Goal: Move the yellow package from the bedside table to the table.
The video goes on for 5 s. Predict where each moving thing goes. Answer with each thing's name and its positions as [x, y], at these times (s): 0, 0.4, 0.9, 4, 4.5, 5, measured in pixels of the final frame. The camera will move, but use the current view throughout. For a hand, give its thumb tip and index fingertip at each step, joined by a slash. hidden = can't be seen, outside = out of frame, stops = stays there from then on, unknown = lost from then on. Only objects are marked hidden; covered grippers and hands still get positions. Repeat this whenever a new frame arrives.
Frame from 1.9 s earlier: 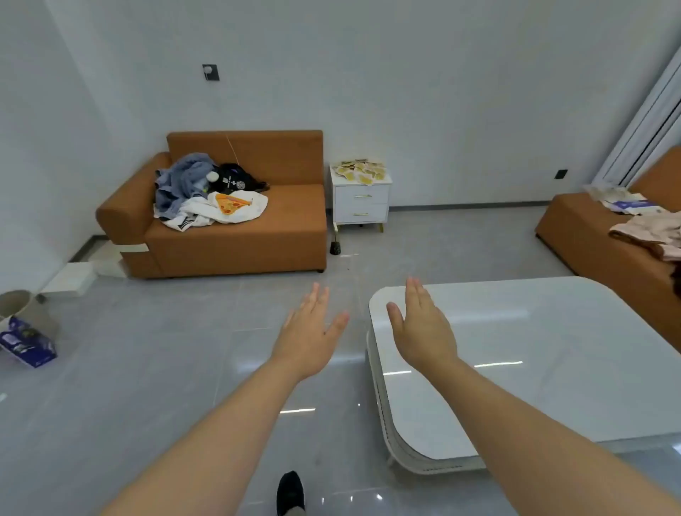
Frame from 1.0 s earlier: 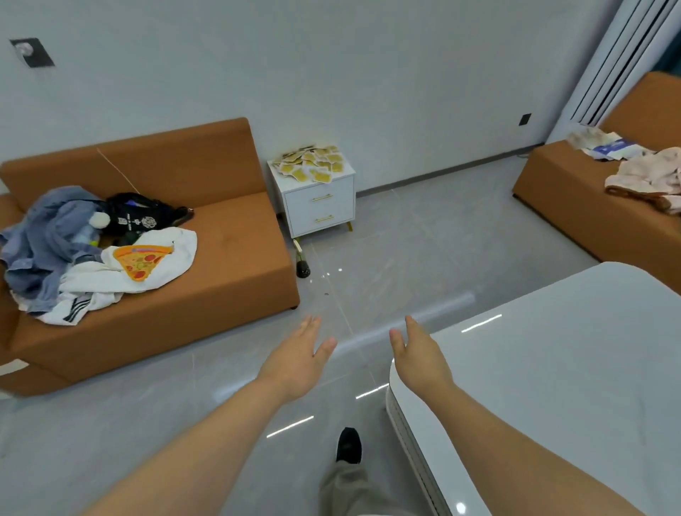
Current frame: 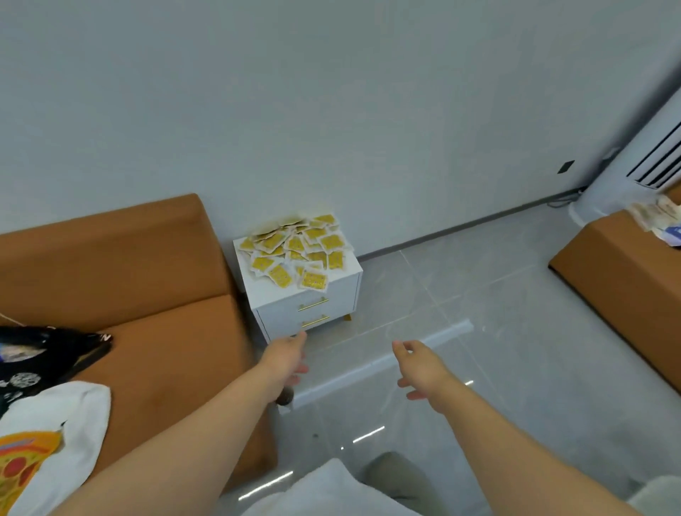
left hand: [304, 333]/[308, 350] [306, 269]/[310, 278] [309, 260]/[309, 271] [263, 224]/[265, 237] [269, 250]/[257, 233] [270, 244]/[260, 234]
right hand: [396, 341]/[400, 345] [378, 254]/[380, 267] [353, 241]/[357, 252] [310, 222]/[310, 234] unknown

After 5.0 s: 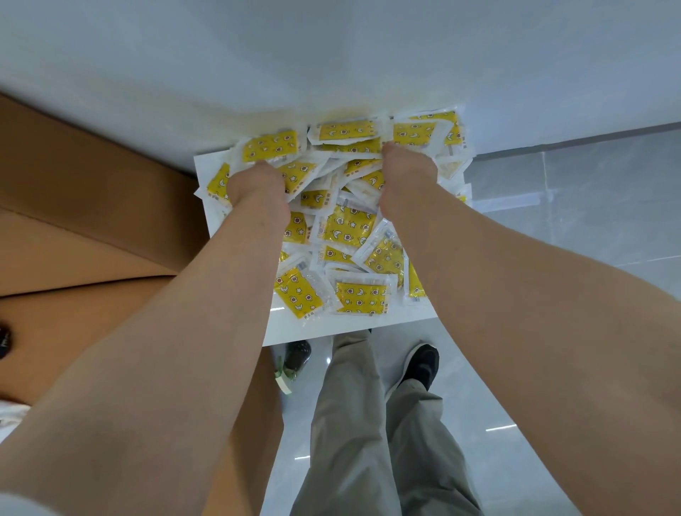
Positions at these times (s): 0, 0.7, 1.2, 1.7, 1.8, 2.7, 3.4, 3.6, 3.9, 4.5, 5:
bunch of yellow packets: [277, 162] [239, 208] [392, 237] outside outside outside outside outside outside outside outside
bunch of yellow packets: [378, 152] [431, 222] outside outside outside outside outside outside outside outside outside
left hand: [281, 206]/[258, 162] [208, 216]/[204, 229] [368, 209]/[321, 228] unknown
right hand: [385, 149]/[389, 161] [455, 207]/[457, 231] outside outside outside outside outside outside outside outside outside

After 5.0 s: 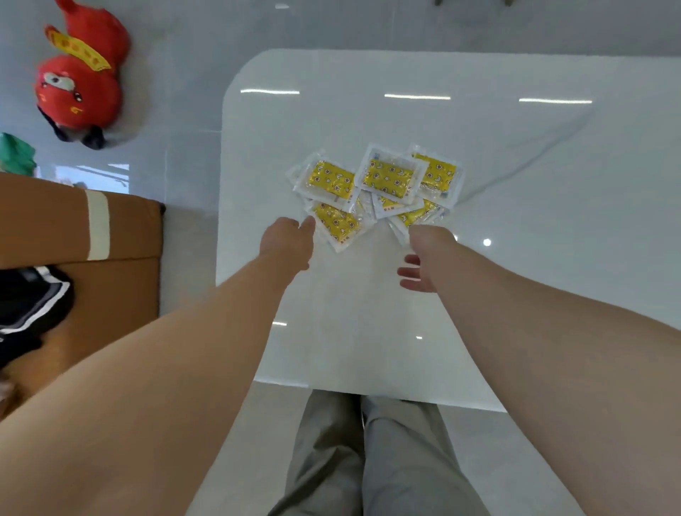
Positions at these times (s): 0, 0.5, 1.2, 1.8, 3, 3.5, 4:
left hand: [307, 215]/[302, 231] [142, 513]/[165, 501] outside outside outside outside outside
right hand: [411, 241]/[407, 248] [237, 438]/[242, 455] outside outside outside unknown

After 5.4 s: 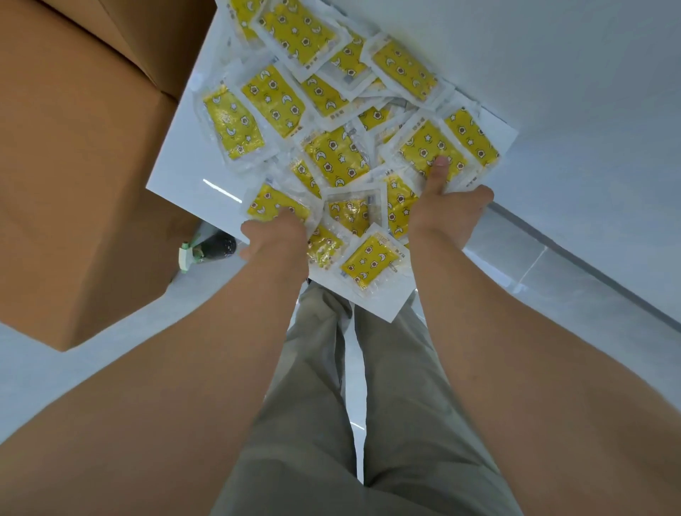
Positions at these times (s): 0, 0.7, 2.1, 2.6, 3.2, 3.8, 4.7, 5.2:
bunch of yellow packets: [302, 218] [327, 225] [337, 244] [336, 242] [345, 232] [346, 230] [284, 176] [291, 72]
bunch of yellow packets: [431, 162] [432, 161] [428, 171] [428, 172] [427, 170] [428, 173] [457, 212] [624, 182]
left hand: [286, 200]/[259, 221] [323, 218]/[318, 227] [330, 233]/[347, 269] [335, 230]/[344, 253] [341, 225]/[337, 239] [336, 224]/[335, 238] [247, 135]/[257, 172] unknown
right hand: [448, 152]/[466, 186] [452, 164]/[460, 187] [444, 184]/[454, 205] [448, 182]/[439, 201] [446, 183]/[443, 202] [446, 187]/[445, 203] [532, 187]/[524, 212] unknown

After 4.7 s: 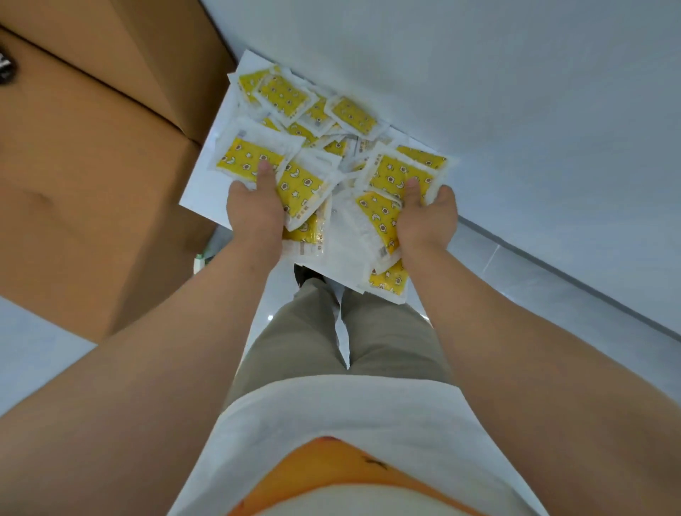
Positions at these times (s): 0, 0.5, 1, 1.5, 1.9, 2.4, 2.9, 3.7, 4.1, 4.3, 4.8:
bunch of yellow packets: [279, 181] [282, 126] [419, 104] outside outside outside outside outside outside outside outside
bunch of yellow packets: [394, 202] [455, 165] [577, 246] outside outside outside outside outside outside outside outside
left hand: [259, 155]/[263, 178] [260, 71]/[270, 102] [465, 21]/[432, 64] outside outside outside outside outside outside outside outside
right hand: [419, 176]/[420, 192] [514, 112]/[501, 145] outside/[672, 262] outside outside outside outside outside outside outside outside

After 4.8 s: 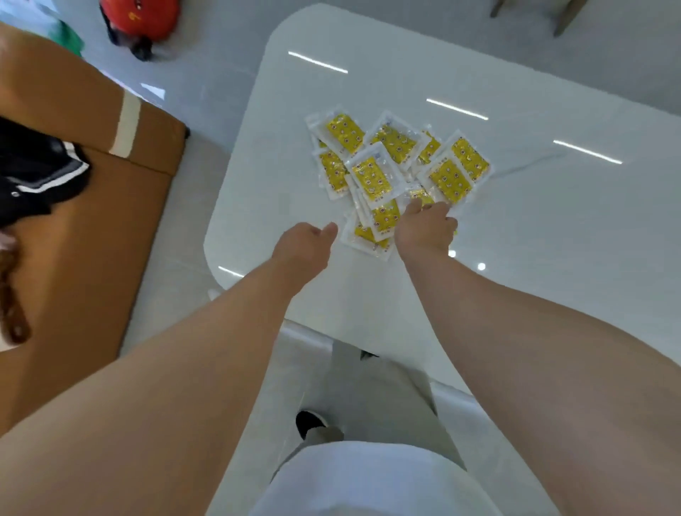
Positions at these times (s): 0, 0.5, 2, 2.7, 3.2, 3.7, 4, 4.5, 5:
left hand: [330, 222]/[327, 253] [119, 492]/[147, 478] outside outside outside outside outside outside outside
right hand: [420, 199]/[431, 210] [208, 381]/[242, 368] outside outside outside outside outside outside outside

